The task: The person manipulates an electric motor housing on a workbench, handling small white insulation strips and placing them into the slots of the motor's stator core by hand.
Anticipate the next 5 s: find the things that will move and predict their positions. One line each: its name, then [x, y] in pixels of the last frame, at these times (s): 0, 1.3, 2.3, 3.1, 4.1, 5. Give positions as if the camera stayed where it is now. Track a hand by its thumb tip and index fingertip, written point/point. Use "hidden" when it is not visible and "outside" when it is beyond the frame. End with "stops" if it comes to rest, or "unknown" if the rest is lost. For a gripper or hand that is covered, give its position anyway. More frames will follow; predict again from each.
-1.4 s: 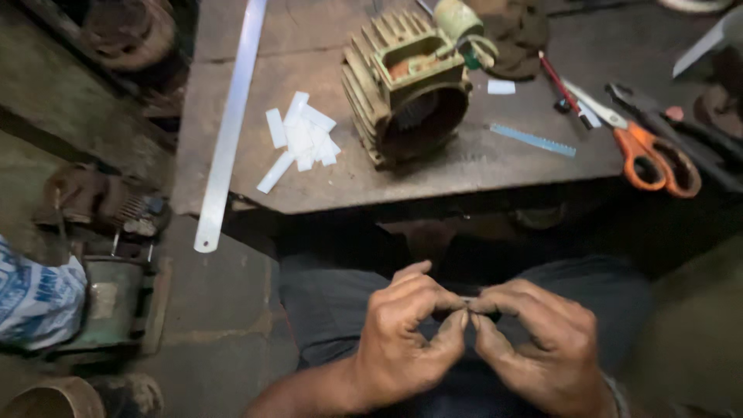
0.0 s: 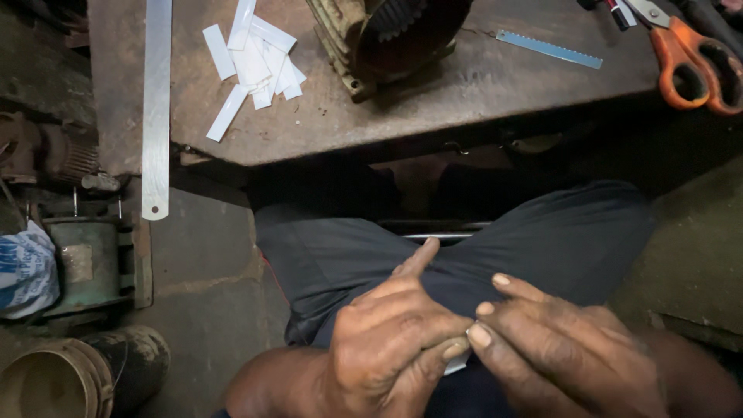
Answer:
white insulation strip: [457, 360] [475, 336] [495, 177] [463, 87] [460, 94] [464, 85]
blue hacksaw blade piece: [549, 49] [549, 49] [549, 49] [512, 86] [483, 89] [483, 80]
left hand: [463, 343]/[469, 334] [473, 318]/[470, 322] [488, 176]/[476, 178] [477, 101]/[457, 79] [476, 119]/[470, 87] [469, 109]/[467, 84]
right hand: [492, 352]/[475, 335] [485, 322]/[482, 314] [521, 174]/[524, 173] [528, 89]/[520, 55] [496, 89]/[484, 66] [502, 79]/[491, 59]

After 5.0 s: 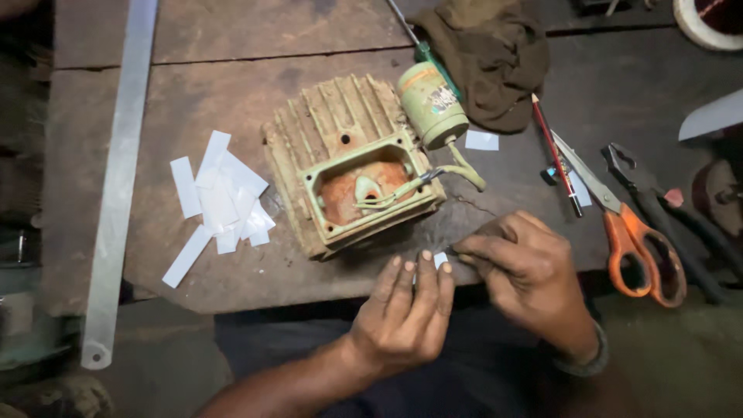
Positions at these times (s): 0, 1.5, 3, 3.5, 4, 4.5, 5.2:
white insulation strip: [435, 262] [443, 288] [433, 247] [435, 240] [443, 235] [445, 231] [450, 243]
blue hacksaw blade piece: [456, 252] [458, 238] [489, 256] [467, 244] [471, 217] [474, 239] [479, 198]
left hand: [438, 291]/[439, 262] [447, 314]/[443, 291] [465, 295]/[444, 254] [458, 284]/[455, 245] [457, 282]/[465, 242] [454, 269]/[461, 237] [460, 291]/[465, 253]
right hand: [475, 257]/[465, 242] [473, 248]/[466, 232] [506, 267]/[504, 248] [493, 260]/[478, 234] [496, 232]/[484, 206] [506, 250]/[490, 225] [503, 221]/[493, 197]

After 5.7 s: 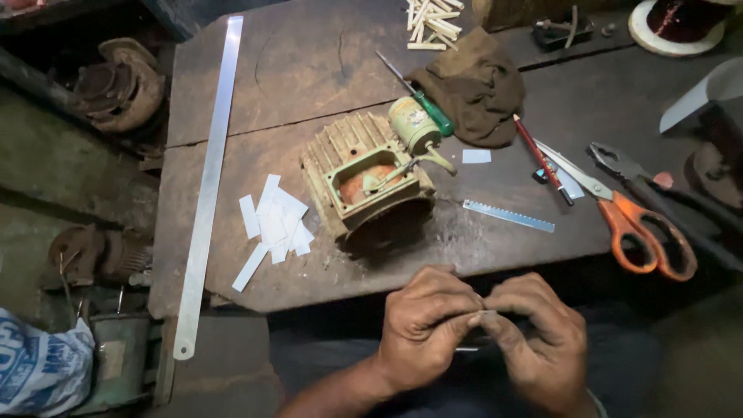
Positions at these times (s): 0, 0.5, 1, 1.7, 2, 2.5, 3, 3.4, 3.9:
white insulation strip: [483, 311] outside outside outside outside outside [395, 291] hidden hidden
left hand: [476, 317]/[475, 310] outside/[467, 411] outside outside outside outside/[420, 414] [378, 298]/[373, 288] [366, 281]/[366, 287] [378, 278]/[365, 292]
right hand: [480, 315]/[492, 303] outside outside outside outside outside/[426, 410] [397, 303]/[398, 281] [374, 266]/[380, 258] [370, 273]/[382, 276]

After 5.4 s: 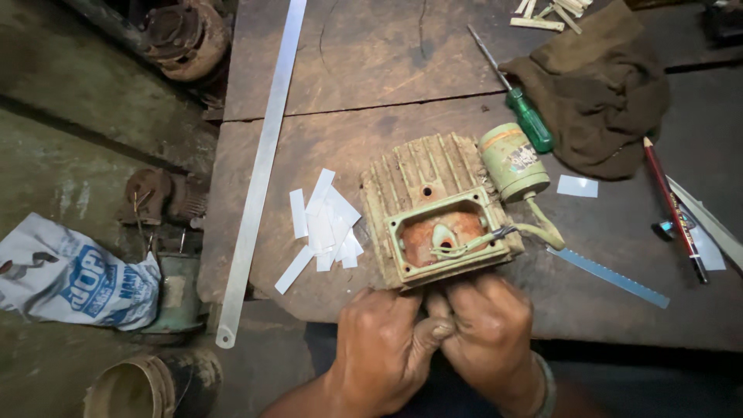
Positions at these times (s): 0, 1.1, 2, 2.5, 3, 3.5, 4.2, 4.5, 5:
green electric motor housing: [439, 211] [439, 211] [439, 211] [444, 210] [451, 210] [464, 211] [462, 215] [461, 222] [448, 237]
left hand: [452, 321]/[420, 314] [373, 297]/[361, 254] [403, 279]/[358, 229] [409, 275]/[357, 224] [415, 272]/[365, 233] [409, 275]/[369, 237] [406, 270]/[358, 235] [405, 281]/[361, 236] [281, 294]/[269, 272]
right hand: [434, 294]/[437, 284] [425, 291]/[439, 295] [438, 289]/[453, 291] [434, 292]/[459, 302] [442, 287]/[459, 303] [453, 289]/[467, 306] [447, 289]/[463, 307] [448, 289]/[470, 308] [450, 294]/[462, 290]

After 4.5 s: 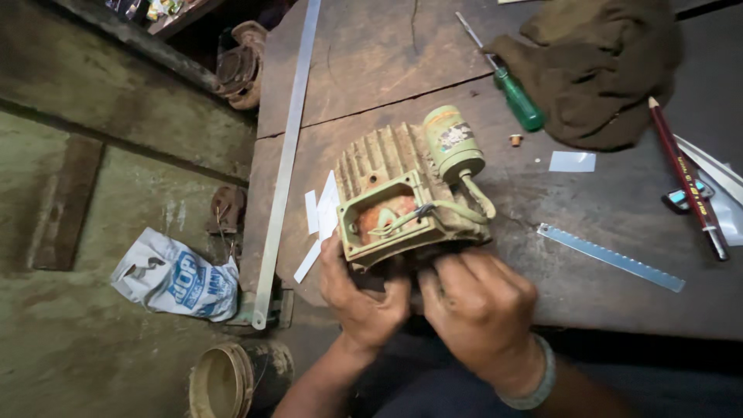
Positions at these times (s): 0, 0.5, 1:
green electric motor housing: [404, 197] [387, 211] [387, 211]
left hand: [396, 262]/[345, 221] [290, 276]/[280, 258] [313, 275]/[306, 269]
right hand: [429, 267]/[447, 283] [432, 271]/[443, 268] [473, 297]/[482, 300]

